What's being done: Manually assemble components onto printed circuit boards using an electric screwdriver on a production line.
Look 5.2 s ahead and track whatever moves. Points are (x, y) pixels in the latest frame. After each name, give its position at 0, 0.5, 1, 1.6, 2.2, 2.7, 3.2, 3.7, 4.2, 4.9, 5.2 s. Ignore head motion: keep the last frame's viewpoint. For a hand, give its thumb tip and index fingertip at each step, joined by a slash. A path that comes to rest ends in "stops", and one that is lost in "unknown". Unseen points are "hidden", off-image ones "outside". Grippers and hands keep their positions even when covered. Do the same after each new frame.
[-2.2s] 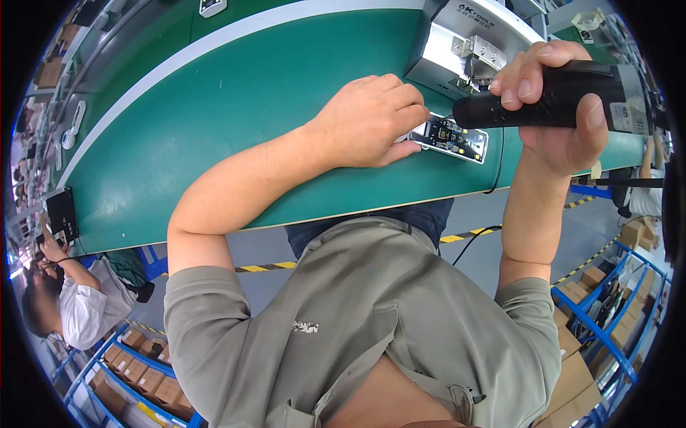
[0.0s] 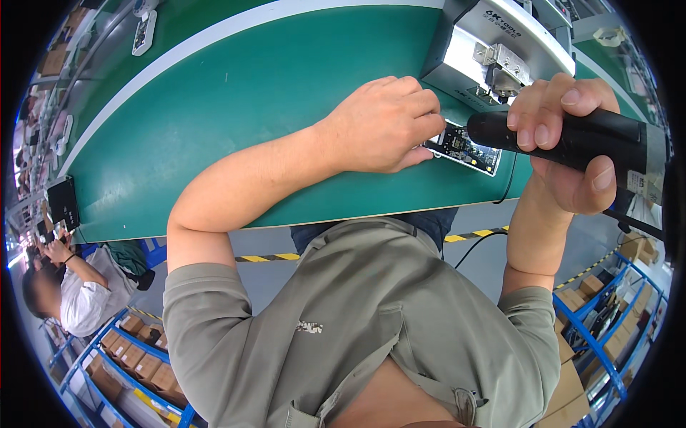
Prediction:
black electric screwdriver: (568, 139) (570, 125) (616, 124) (600, 149) (603, 176) (626, 174) (595, 130) (584, 188) (586, 199) (642, 212) (638, 177)
left hand: (419, 146)/(433, 127) (422, 140)/(434, 121) (426, 140)/(434, 119) (425, 136)/(436, 118) (422, 141)/(436, 124) (424, 142)/(432, 122) (431, 132)/(442, 115) (424, 143)/(438, 126) (432, 141)/(446, 125) (426, 145)/(437, 128) unknown
right hand: (602, 183)/(571, 96) (593, 157)/(554, 91) unknown

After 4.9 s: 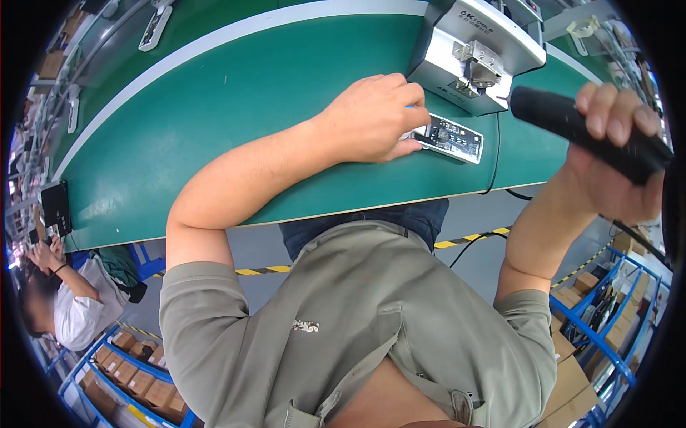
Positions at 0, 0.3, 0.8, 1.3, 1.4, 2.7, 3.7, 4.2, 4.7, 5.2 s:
black electric screwdriver: (595, 131) (591, 105) (592, 169) (585, 155) (612, 142) (564, 114) (551, 67) (546, 57) (549, 65) (557, 84)
white device housing with circuit board: (439, 136) (442, 137) (447, 138) (442, 133) (429, 130) (431, 105) (432, 95) (449, 86) (459, 88) (475, 80)
right hand: (655, 184)/(635, 114) (624, 131)/(589, 61) (617, 192)/(593, 130) (611, 200)/(593, 131) (610, 206)/(590, 131) (524, 120)/(536, 85) (526, 83)/(515, 48) (573, 107)/(549, 66) (576, 116)/(553, 76) (578, 121)/(566, 100)

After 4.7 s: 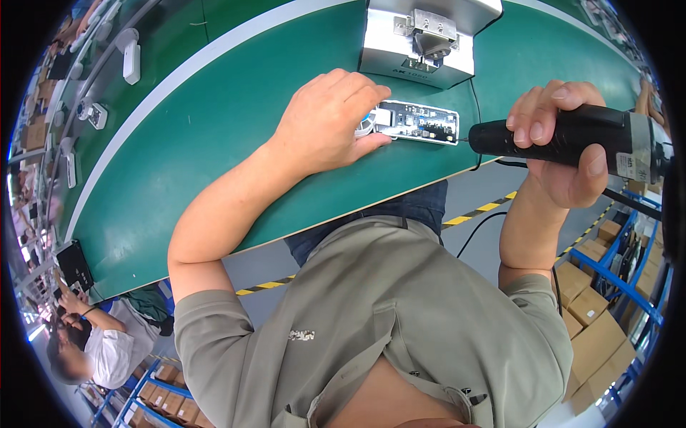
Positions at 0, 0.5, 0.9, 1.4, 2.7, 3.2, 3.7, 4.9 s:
black electric screwdriver: (566, 139) (570, 125) (562, 76) (538, 38) (538, 38) (538, 38) (538, 38) (545, 78)
white device housing with circuit board: (407, 121) (406, 109) (372, 169) (363, 194) (223, 36) (166, 28) (108, 98) (108, 98)
white device housing with circuit board: outside outside outside outside outside outside outside (324, 155)
left hand: (377, 131)/(386, 96) (419, 119)/(410, 91) (407, 115)/(399, 89) (408, 112)/(401, 85) (218, 67)/(208, 44) (230, 2)/outside outside (382, 93)/(375, 75)
right hand: (599, 171)/(561, 94) (596, 149)/(577, 109) (576, 61)/(562, 43) (523, 6)/(523, 1) (478, 15)/(483, 6) (482, 18)/(487, 12) (481, 16)/(486, 7) (579, 62)/(539, 47)

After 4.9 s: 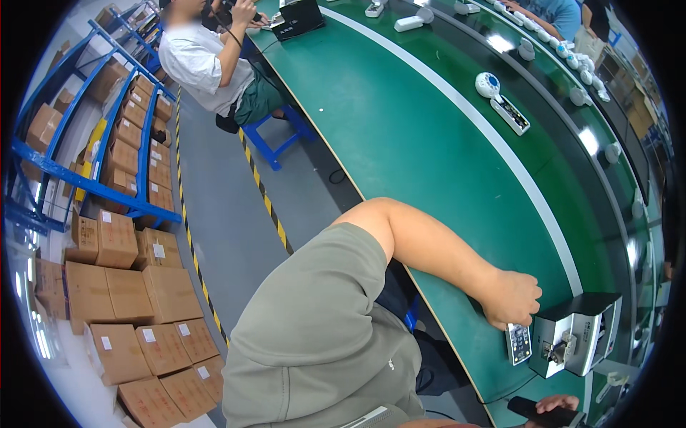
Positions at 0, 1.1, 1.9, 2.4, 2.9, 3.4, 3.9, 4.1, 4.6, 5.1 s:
black electric screwdriver: (544, 415) (582, 398) (580, 359) (571, 360) (585, 402) (583, 396) (578, 403) (584, 400) (583, 397) (573, 401)
white device housing with circuit board: (517, 336) (530, 348) (533, 335) (536, 344) (544, 349) (541, 356) stops
left hand: (505, 325)/(517, 316) (499, 329)/(521, 327) (510, 325)/(528, 321) (501, 332)/(519, 326) (505, 329)/(525, 326) (511, 337)/(530, 334) (515, 340)/(534, 338) stops
right hand: (561, 427)/(562, 403) (576, 426)/(595, 393) (583, 376)/(593, 342) (555, 350)/(570, 340) (584, 420)/(597, 395) (587, 405)/(597, 384) (578, 427)/(595, 397) (582, 427)/(599, 397) (585, 424)/(599, 392) (576, 417)/(587, 390)

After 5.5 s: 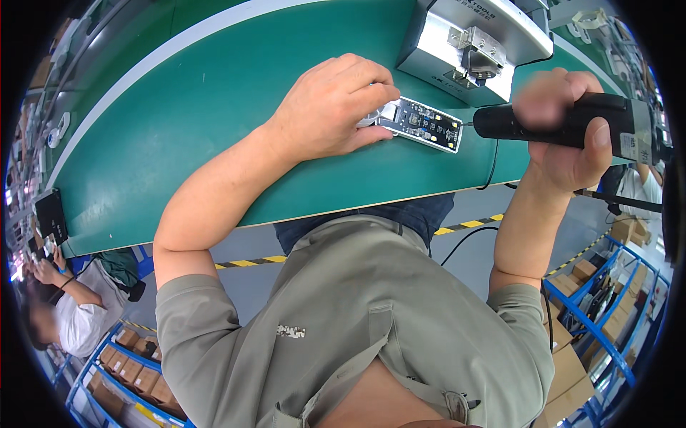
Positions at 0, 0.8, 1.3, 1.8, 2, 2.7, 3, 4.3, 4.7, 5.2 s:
black electric screwdriver: (566, 124) (583, 88) (538, 84) (495, 88) (478, 94) (516, 136) (591, 107) (551, 191) (551, 176) (580, 148)
white device housing with circuit board: (415, 121) (412, 121) (408, 115) (406, 117) (402, 116) (409, 130) (412, 132) (404, 131) (402, 129) (394, 129)
left hand: (377, 124)/(391, 97) (376, 123)/(387, 96) (372, 117)/(381, 91) (371, 119)/(381, 94) (368, 119)/(377, 94) (371, 132)/(381, 110) (369, 134)/(377, 113) (358, 136)/(370, 114) (360, 134)/(370, 111) (358, 135)/(359, 112)
right hand: (598, 131)/(563, 78) (638, 130)/(599, 54) (615, 117)/(548, 31) (556, 114)/(476, 40) (544, 126)/(461, 56) (620, 200)/(547, 93) unknown

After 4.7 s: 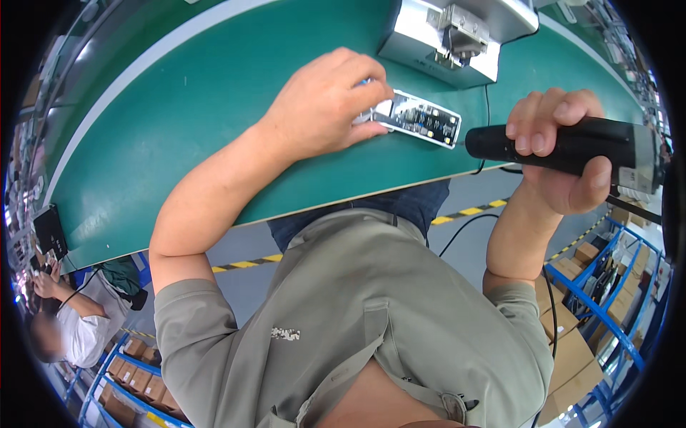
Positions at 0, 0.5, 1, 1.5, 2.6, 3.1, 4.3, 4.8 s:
black electric screwdriver: (566, 148) (585, 127) (569, 116) (565, 124) (561, 105) (599, 131) (516, 54) (490, 38)
white device housing with circuit board: (413, 116) (407, 115) outside outside (174, 2) stops
white device housing with circuit board: hidden outside outside outside (391, 31) (424, 130) (416, 98) (407, 93)
left hand: (376, 119)/(388, 94) (374, 120)/(376, 96) outside outside (333, 31)/(332, 21) (371, 125)/(381, 103) (382, 107)/(394, 86) (376, 104)/(388, 84)
right hand: (604, 193)/(573, 121) (601, 130)/(593, 94) (563, 96)/(567, 80) (555, 105)/(561, 86) (529, 92)/(546, 88) (593, 108)/(593, 84) (543, 58)/(487, 7) (511, 40)/(445, 3)

